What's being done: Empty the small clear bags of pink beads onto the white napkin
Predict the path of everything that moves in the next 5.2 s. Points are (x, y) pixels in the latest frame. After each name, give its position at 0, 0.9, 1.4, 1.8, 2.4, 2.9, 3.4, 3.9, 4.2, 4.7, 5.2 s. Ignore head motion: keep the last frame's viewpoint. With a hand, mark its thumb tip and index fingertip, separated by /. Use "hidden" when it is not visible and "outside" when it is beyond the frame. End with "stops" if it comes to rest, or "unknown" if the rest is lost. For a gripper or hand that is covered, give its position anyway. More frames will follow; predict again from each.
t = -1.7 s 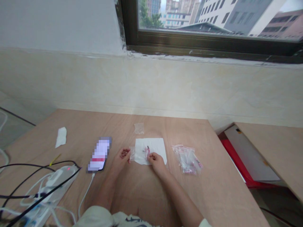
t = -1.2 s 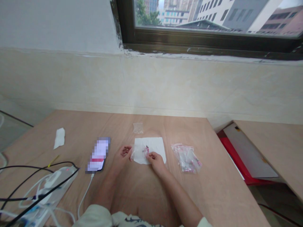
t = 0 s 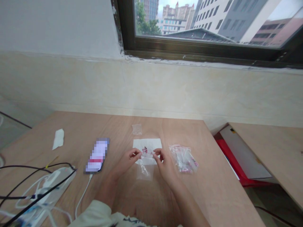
small clear zip bag: (145, 168) (147, 169) (148, 166) (137, 137) (138, 129) stops
small clear zip bag: hidden hidden hidden hidden (191, 159) (191, 161) (190, 150) (157, 156) (151, 157) (151, 163) (150, 157)
left hand: (142, 154)/(142, 157) (146, 157)/(145, 161) (144, 155)/(145, 156) (135, 138)/(134, 136) (135, 133)/(138, 130) (134, 137)/(136, 133) (144, 151)/(147, 147) (150, 161)/(148, 165) (150, 164)/(146, 168) (149, 167)/(146, 172) (147, 163)/(145, 168)
right hand: (154, 155)/(153, 154) (148, 157)/(148, 159) (150, 151)/(149, 155) (159, 142)/(160, 140) (182, 158)/(186, 156) (188, 156)/(188, 158) (190, 151)/(186, 150) (159, 157)/(162, 157) (152, 160)/(153, 166) (152, 166)/(152, 171) (153, 161)/(151, 162)

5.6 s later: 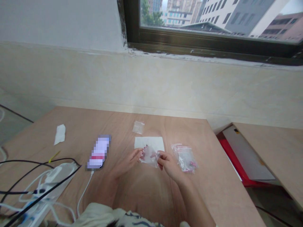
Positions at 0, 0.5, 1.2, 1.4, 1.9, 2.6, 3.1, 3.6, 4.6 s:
small clear zip bag: (150, 156) (141, 153) (141, 153) (141, 152) (141, 152) (140, 148) (137, 150) (136, 151) (130, 151)
pink bead: hidden hidden hidden hidden hidden (176, 122) (174, 121) (166, 127) hidden
left hand: (141, 153)/(144, 152) (136, 153)/(132, 153) (135, 153)/(133, 154) (135, 151)/(133, 153) (136, 150)/(132, 152) (135, 148)/(133, 150) (132, 148)/(131, 150) (131, 149)/(131, 151) (124, 149)/(124, 150)
right hand: (156, 158)/(155, 160) (150, 153)/(149, 156) (151, 153)/(150, 155) (151, 153)/(151, 155) (151, 152)/(150, 154) (174, 125)/(176, 124) (173, 122)/(172, 123) (167, 127)/(165, 128) (134, 114)/(131, 114)

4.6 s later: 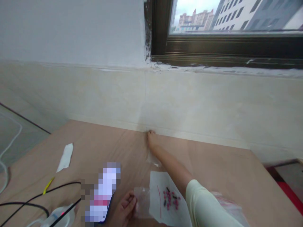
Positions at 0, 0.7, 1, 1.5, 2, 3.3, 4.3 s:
small clear zip bag: (146, 202) (147, 198) (147, 198) (147, 200) (171, 213) outside outside
left hand: (138, 198)/(137, 197) (137, 197)/(136, 195) (138, 200)/(136, 196) (138, 204)/(137, 199) outside/(159, 220) outside (179, 219)/(176, 217)
right hand: (150, 136)/(146, 135) (177, 183)/(175, 184) (192, 194)/(188, 187) (189, 199)/(185, 196) (186, 216)/(185, 219) outside (196, 216)/(197, 226)

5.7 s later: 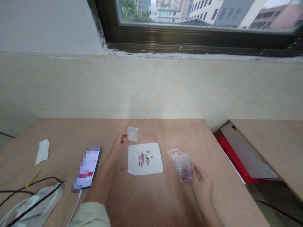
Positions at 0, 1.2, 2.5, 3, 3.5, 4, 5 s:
small clear zip bag: (194, 170) (147, 187) (140, 167) (134, 165) (134, 165) (137, 166) (143, 172)
left hand: (128, 139)/(128, 136) (146, 184)/(139, 188) (132, 169)/(131, 169) (129, 169)/(126, 171) (129, 170)/(126, 171) (131, 167)/(128, 169) (133, 162)/(135, 158)
right hand: (192, 167)/(189, 164) (151, 184)/(153, 196) (150, 164)/(151, 164) (145, 166)/(146, 167) (146, 166)/(146, 168) unknown

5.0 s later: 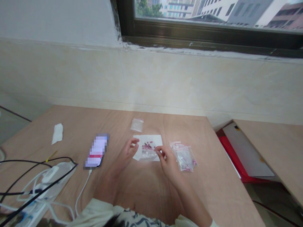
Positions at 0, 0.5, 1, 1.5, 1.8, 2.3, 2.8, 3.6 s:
small clear zip bag: (148, 153) (150, 155) (151, 161) (152, 166) (151, 163) (146, 150) (137, 125) (137, 125)
small clear zip bag: hidden hidden hidden hidden hidden hidden (181, 154) (166, 164)
left hand: (139, 146)/(141, 143) (146, 152)/(146, 155) (149, 154)/(148, 159) (148, 153)/(148, 158) (145, 152)/(145, 158) (140, 149)/(141, 150) (133, 124)/(132, 122) (160, 159)/(163, 161)
right hand: (157, 151)/(155, 152) (157, 152)/(157, 156) (152, 153)/(153, 157) (154, 151)/(158, 157) (155, 149)/(158, 156) (149, 144)/(150, 149) (182, 157)/(185, 154) (174, 161)/(171, 162)

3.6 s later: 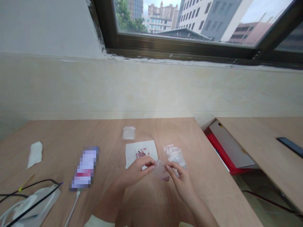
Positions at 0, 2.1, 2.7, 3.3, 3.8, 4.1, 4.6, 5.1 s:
small clear zip bag: (161, 170) (138, 162) (131, 162) (132, 160) (132, 159) (132, 159) (128, 158) (127, 157)
left hand: (154, 166)/(157, 167) (131, 161)/(131, 167) (126, 162)/(126, 165) (128, 163)/(124, 164) (127, 160)/(124, 161) (126, 160)/(126, 158) (122, 159)/(123, 157) (121, 159)/(122, 158)

